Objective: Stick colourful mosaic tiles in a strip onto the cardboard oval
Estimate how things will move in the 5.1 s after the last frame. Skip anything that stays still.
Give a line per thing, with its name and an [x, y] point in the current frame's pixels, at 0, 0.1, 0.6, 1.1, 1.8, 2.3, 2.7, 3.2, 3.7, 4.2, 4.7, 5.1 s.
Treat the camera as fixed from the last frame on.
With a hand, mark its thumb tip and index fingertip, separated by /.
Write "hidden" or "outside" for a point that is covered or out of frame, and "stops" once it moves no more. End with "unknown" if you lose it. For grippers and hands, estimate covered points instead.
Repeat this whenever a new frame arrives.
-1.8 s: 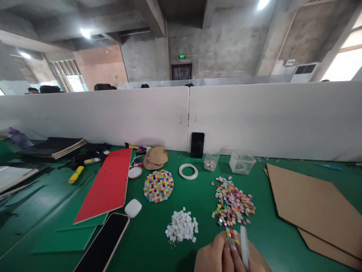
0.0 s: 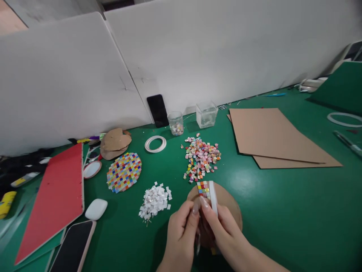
white double-sided tape roll: [213, 199] [213, 200] [211, 202] [216, 202] [221, 203] [218, 202] [219, 202] [218, 202] [215, 201] [217, 200] [220, 198] [219, 198]
left hand: [198, 205]/[199, 224] [197, 205]/[199, 224] [195, 209]/[196, 226] [193, 203]/[201, 215] [200, 212]/[206, 218] [195, 204]/[205, 208] [202, 208]/[206, 219] [195, 208]/[200, 223] [195, 207]/[197, 225] [196, 207]/[198, 226] [194, 206]/[194, 225] [197, 202]/[196, 219]
right hand: [203, 204]/[198, 222] [203, 204]/[196, 220] [197, 207]/[200, 229] [200, 207]/[201, 227] [201, 209]/[199, 227] [200, 208]/[202, 227] [202, 206]/[205, 225] [198, 211]/[204, 229] [200, 211]/[202, 228] [200, 206]/[202, 223] [201, 207]/[201, 218] [201, 207]/[203, 220]

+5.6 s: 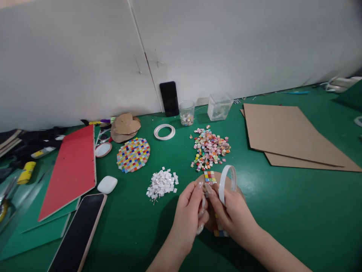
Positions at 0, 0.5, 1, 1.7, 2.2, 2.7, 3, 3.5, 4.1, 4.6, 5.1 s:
left hand: [205, 183]/[202, 200] [185, 173]/[188, 193] [194, 176]/[197, 189] [186, 173]/[195, 192] [195, 179]/[201, 188] [159, 174]/[152, 191] [158, 178]/[153, 187] [157, 176]/[154, 183] [158, 178]/[159, 168] [162, 182]/[164, 169] [161, 179]/[165, 173]
right hand: [209, 191]/[210, 205] [211, 189]/[215, 205] [212, 190]/[213, 204] [212, 190]/[213, 206] [211, 188]/[212, 203] [209, 189]/[216, 206] [209, 190]/[216, 207] [209, 191]/[217, 209] [208, 192]/[213, 208] stops

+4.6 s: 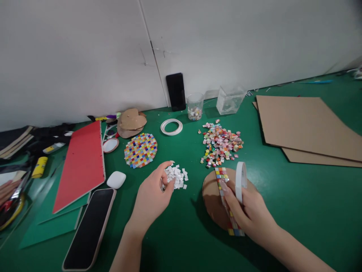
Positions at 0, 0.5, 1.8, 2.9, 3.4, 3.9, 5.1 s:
white double-sided tape roll: [241, 182] [241, 182] [240, 182] [236, 188] [228, 194] [219, 214] [215, 191]
left hand: [172, 178]/[173, 164] [171, 174]/[174, 169] [171, 176]/[172, 165] [194, 185]/[192, 198] [205, 199]/[209, 211] [199, 196]/[207, 190] [203, 195]/[203, 173]
right hand: [223, 189]/[230, 207] [223, 189]/[227, 205] [222, 189]/[228, 205] [217, 197]/[227, 218] [221, 204]/[221, 224] [212, 230]/[216, 253] [215, 204]/[204, 210]

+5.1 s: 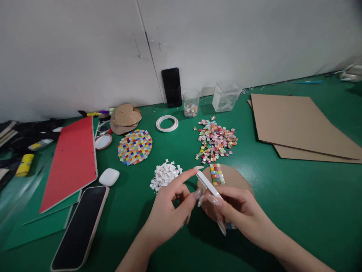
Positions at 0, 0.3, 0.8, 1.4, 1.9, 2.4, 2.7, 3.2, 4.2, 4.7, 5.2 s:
white double-sided tape roll: [209, 187] [207, 184] [204, 193] [204, 194] [205, 194] [206, 195] [206, 195] [201, 193] [201, 204] stops
left hand: [197, 191]/[198, 169] [204, 209]/[213, 197] [173, 170]/[178, 175] [186, 182]/[196, 191] [189, 185]/[199, 190] [190, 186]/[198, 192] [190, 185]/[196, 189] [189, 182]/[192, 190] [197, 197]/[192, 195] [196, 194]/[189, 196] [194, 195]/[188, 197]
right hand: [209, 199]/[199, 205] [207, 193]/[202, 201] [203, 203]/[207, 217] [201, 200]/[207, 215] [201, 201]/[207, 217] [202, 201]/[208, 217] [201, 202]/[207, 216] [196, 209]/[212, 218] [202, 209]/[211, 207] [203, 218]/[212, 212] [199, 214]/[211, 210]

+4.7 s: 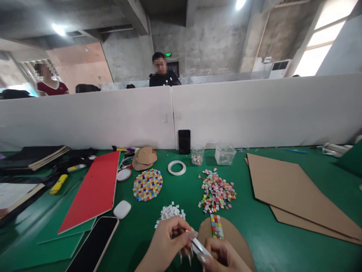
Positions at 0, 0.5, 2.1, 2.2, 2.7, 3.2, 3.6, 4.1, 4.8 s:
white double-sided tape roll: [200, 248] [200, 248] [204, 244] [217, 229] [225, 233] [224, 234] [229, 226] stops
left hand: [198, 231]/[192, 236] [196, 231]/[191, 236] [165, 198]/[159, 194] [185, 215]/[175, 201] [227, 250]/[213, 203] [226, 254]/[209, 211] [200, 219]/[201, 230] [210, 236]/[215, 244] [211, 239]/[214, 246]
right hand: [202, 257]/[211, 264] [199, 256]/[211, 264] [224, 235]/[220, 251] [233, 224]/[229, 244] [210, 232]/[212, 237] [212, 235]/[207, 243] [217, 217]/[217, 232] [218, 212]/[222, 233] [215, 220]/[214, 232]

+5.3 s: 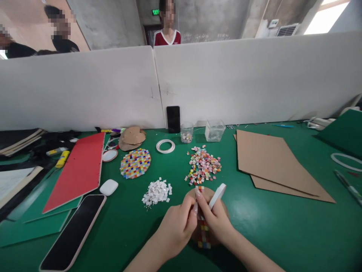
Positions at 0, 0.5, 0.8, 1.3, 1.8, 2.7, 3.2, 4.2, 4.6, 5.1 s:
left hand: [194, 208]/[196, 216] [198, 209]/[198, 219] [199, 207]/[198, 220] [200, 208]/[199, 220] [200, 209]/[199, 220] [201, 206]/[198, 220] [202, 211]/[199, 220] [201, 211]/[198, 220] [200, 212]/[198, 220] [198, 212]/[196, 220]
right hand: [195, 194]/[198, 212] [198, 196]/[198, 214] [199, 197]/[198, 219] [199, 198]/[199, 220] [200, 197]/[199, 218] [201, 200]/[201, 220] [202, 199]/[203, 221] [200, 199]/[203, 221] [200, 200]/[203, 223] [196, 201]/[199, 218]

